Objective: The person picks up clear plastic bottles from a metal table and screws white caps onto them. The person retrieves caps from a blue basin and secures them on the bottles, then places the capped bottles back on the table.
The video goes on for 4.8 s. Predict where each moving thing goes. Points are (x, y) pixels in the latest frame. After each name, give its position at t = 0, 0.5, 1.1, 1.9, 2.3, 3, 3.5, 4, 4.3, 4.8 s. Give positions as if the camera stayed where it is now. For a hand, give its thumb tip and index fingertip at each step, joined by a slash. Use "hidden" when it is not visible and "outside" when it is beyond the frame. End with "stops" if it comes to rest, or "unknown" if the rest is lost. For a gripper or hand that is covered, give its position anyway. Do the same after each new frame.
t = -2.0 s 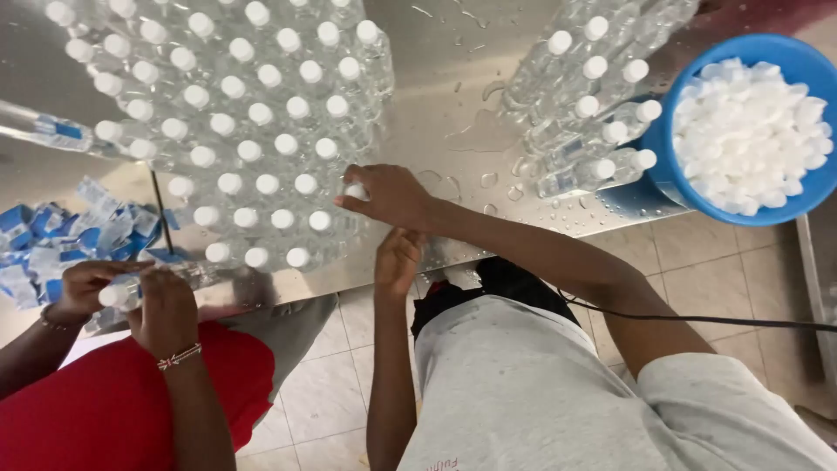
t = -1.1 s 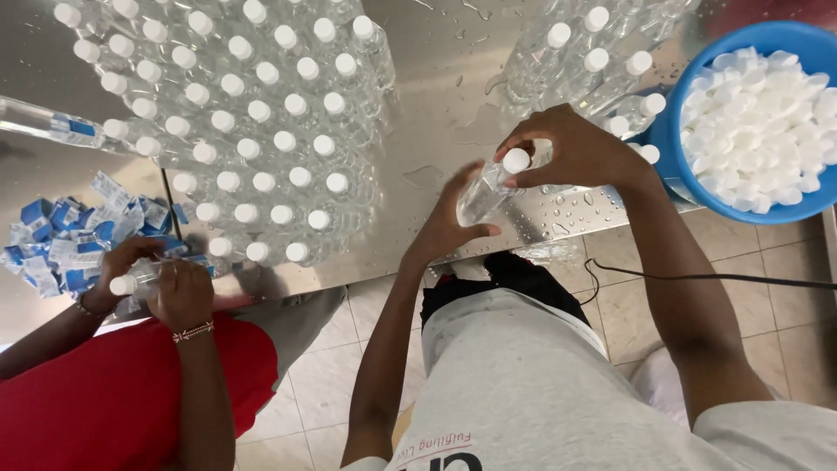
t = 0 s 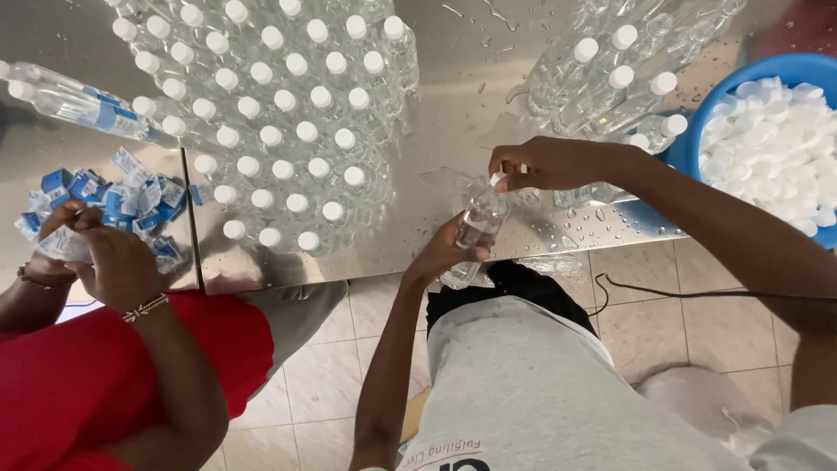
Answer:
clear bottle with white cap: (477, 232) (469, 264) (458, 211) (383, 151) stops
clear bottle with white cap: (556, 82) (556, 82) (556, 82) (526, 131) (510, 158) (461, 226) (483, 219) (468, 276) (467, 223) (430, 148)
left hand: (489, 256)/(487, 216) (477, 296)/(490, 269) (468, 227)/(450, 188) (474, 236)/(464, 212) (499, 211)/(468, 153) (476, 235)/(472, 212) (488, 254)/(479, 206) (480, 301)/(492, 252) (468, 237)/(482, 201) (468, 214)/(438, 175)
right hand: (498, 187)/(488, 173) (509, 237)/(515, 214) (480, 170)/(487, 182) unknown

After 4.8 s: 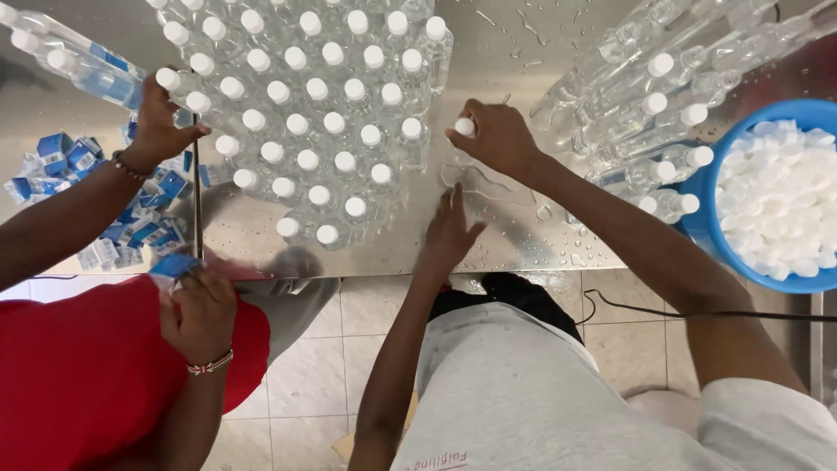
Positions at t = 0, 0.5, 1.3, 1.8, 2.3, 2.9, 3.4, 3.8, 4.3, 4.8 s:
clear bottle with white cap: (458, 154) (429, 127) stops
clear bottle with white cap: (619, 128) (618, 123) (497, 208) (496, 228) (525, 229) (512, 218) (503, 142) (445, 98) stops
clear bottle with white cap: (616, 94) (616, 94) (616, 94) (616, 94) (616, 94) (616, 94) (616, 94) (616, 94) (595, 132) (491, 222)
left hand: (484, 223)/(457, 181) (488, 247)/(480, 223) (512, 221)/(499, 194) (509, 244)/(499, 211) (514, 267)/(511, 221) (512, 237)/(510, 197) (517, 176)/(475, 135) (511, 241)/(487, 205) (525, 224)/(507, 184) (494, 233)/(488, 213)
right hand: (451, 133)/(465, 124) (617, 106)/(640, 103) (556, 152)/(566, 117) (533, 180)/(517, 166) (552, 201)/(568, 221) (561, 200)/(567, 192) (492, 117)/(503, 111) (480, 74)/(495, 49) (563, 134)/(572, 114) (529, 169)/(529, 149)

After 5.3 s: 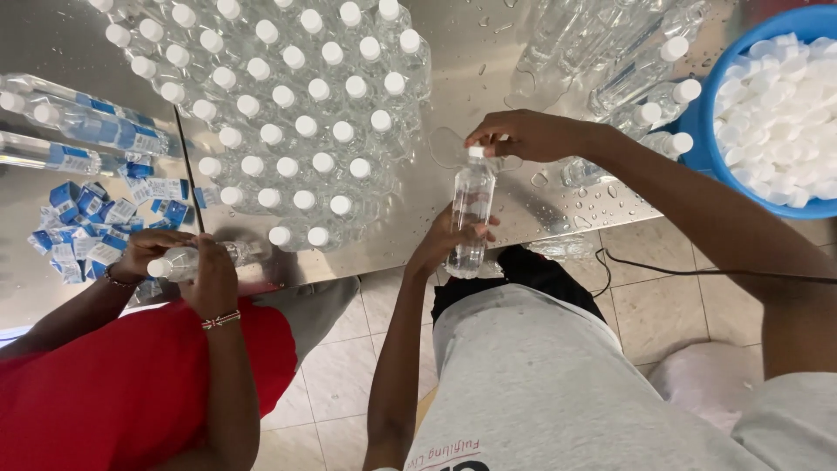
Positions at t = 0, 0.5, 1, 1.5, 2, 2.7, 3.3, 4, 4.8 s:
clear bottle with white cap: (471, 213) (473, 245) (466, 202) (395, 175) stops
clear bottle with white cap: (609, 133) (609, 133) (609, 133) (609, 133) (607, 133) (465, 199) (481, 206) (479, 229) (463, 289)
left hand: (488, 228)/(484, 199) (479, 268)/(496, 233) (459, 213)/(455, 181) (446, 205)/(444, 192) (493, 199)/(493, 191) (480, 199)/(472, 190) (497, 223)/(498, 203) (491, 256)/(487, 219) (462, 317)/(490, 297)
right hand: (482, 155)/(470, 145) (510, 200)/(513, 184) (490, 163)/(509, 182) (406, 166)/(407, 144) (599, 115)/(620, 110) (518, 158)/(516, 135) (506, 147)/(495, 141) (525, 202)/(515, 171) (517, 290)/(524, 249)

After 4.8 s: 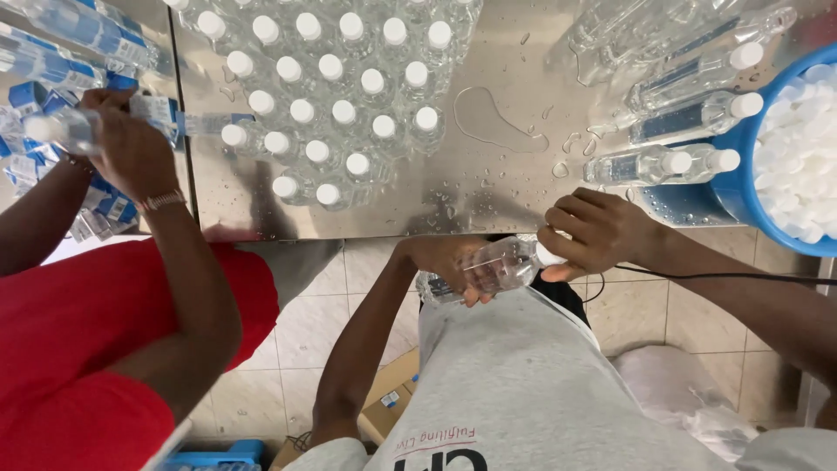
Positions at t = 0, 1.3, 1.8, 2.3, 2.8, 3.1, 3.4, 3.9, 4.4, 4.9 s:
clear bottle with white cap: (488, 271) (398, 183) stops
clear bottle with white cap: (633, 166) (633, 166) (585, 200) (498, 187) (513, 208) (524, 221) (547, 205) (520, 255) (519, 184) (448, 113)
left hand: (477, 297)/(505, 281) (461, 202)/(469, 194) (570, 236)/(556, 148) (520, 185)/(513, 182) (525, 228)/(532, 215) (545, 239)/(548, 222) (541, 228)/(533, 185) (524, 279)/(533, 261) (511, 195)/(517, 160) (516, 214)/(486, 183)
right hand: (545, 280)/(555, 238) (597, 151)/(623, 138) (600, 195)/(607, 173) (571, 134)/(560, 119) (567, 159)/(551, 143) (581, 162)/(576, 166) (590, 163)/(606, 207) (579, 218)/(587, 214) (558, 148)/(558, 165) (470, 91)/(479, 69)

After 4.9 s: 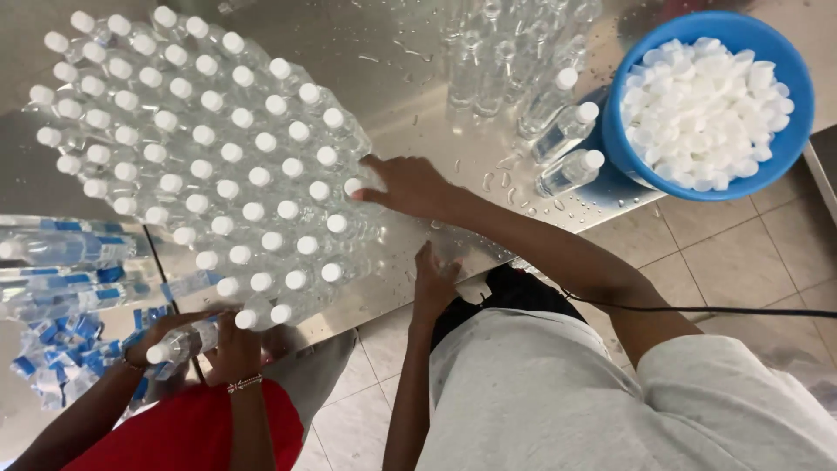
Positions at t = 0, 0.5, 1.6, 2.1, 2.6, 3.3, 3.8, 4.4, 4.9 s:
clear bottle with white cap: (543, 106) (542, 119) (449, 254) (451, 288) (438, 249) (364, 258) stops
clear bottle with white cap: (566, 174) (566, 174) (566, 174) (566, 174) (566, 174) (566, 174) (536, 205) (485, 248) (461, 299)
left hand: (459, 259)/(428, 241) (473, 242)/(458, 217) (466, 267)/(462, 230) (457, 307)/(482, 274) (450, 262)/(431, 229) (385, 260)/(382, 249) (513, 259)/(477, 206) (487, 283)/(477, 232) (465, 325)/(482, 283)
right hand: (364, 184)/(369, 162) (527, 99)/(546, 96) (459, 193)/(466, 193) (489, 245)/(478, 221) (451, 219)/(467, 228) (463, 222)/(450, 197) (539, 210)/(550, 192) (498, 215)/(540, 235) (510, 270)/(508, 244)

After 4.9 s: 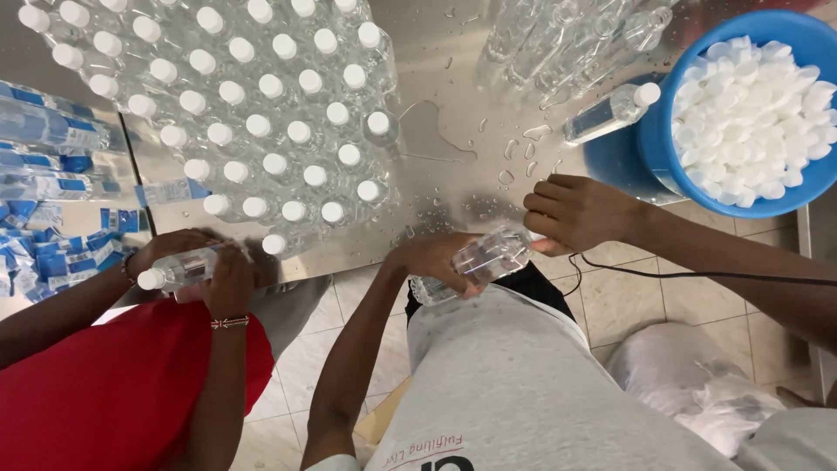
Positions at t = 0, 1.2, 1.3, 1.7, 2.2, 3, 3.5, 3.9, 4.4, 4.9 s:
clear bottle with white cap: (476, 264) (402, 100) stops
clear bottle with white cap: (608, 115) (608, 115) (610, 118) (564, 170) (481, 192) (508, 194) (479, 237) (481, 204) (403, 179) (391, 165)
left hand: (472, 290)/(497, 251) (508, 212)/(478, 179) (517, 213)/(492, 179) (553, 208)/(539, 140) (503, 192)/(498, 185) (517, 227)/(505, 190) (490, 262)/(488, 243) (472, 210)/(473, 189) (458, 234)/(425, 209) (466, 86)/(457, 76)
right hand: (533, 244)/(535, 217) (567, 78)/(586, 62) (624, 94)/(658, 72) (584, 153)/(589, 138) (537, 140)/(534, 130) (543, 155)/(566, 169) (522, 195)/(541, 209) (530, 181)/(537, 189) (389, 174)/(404, 160) (641, 74)/(647, 41)

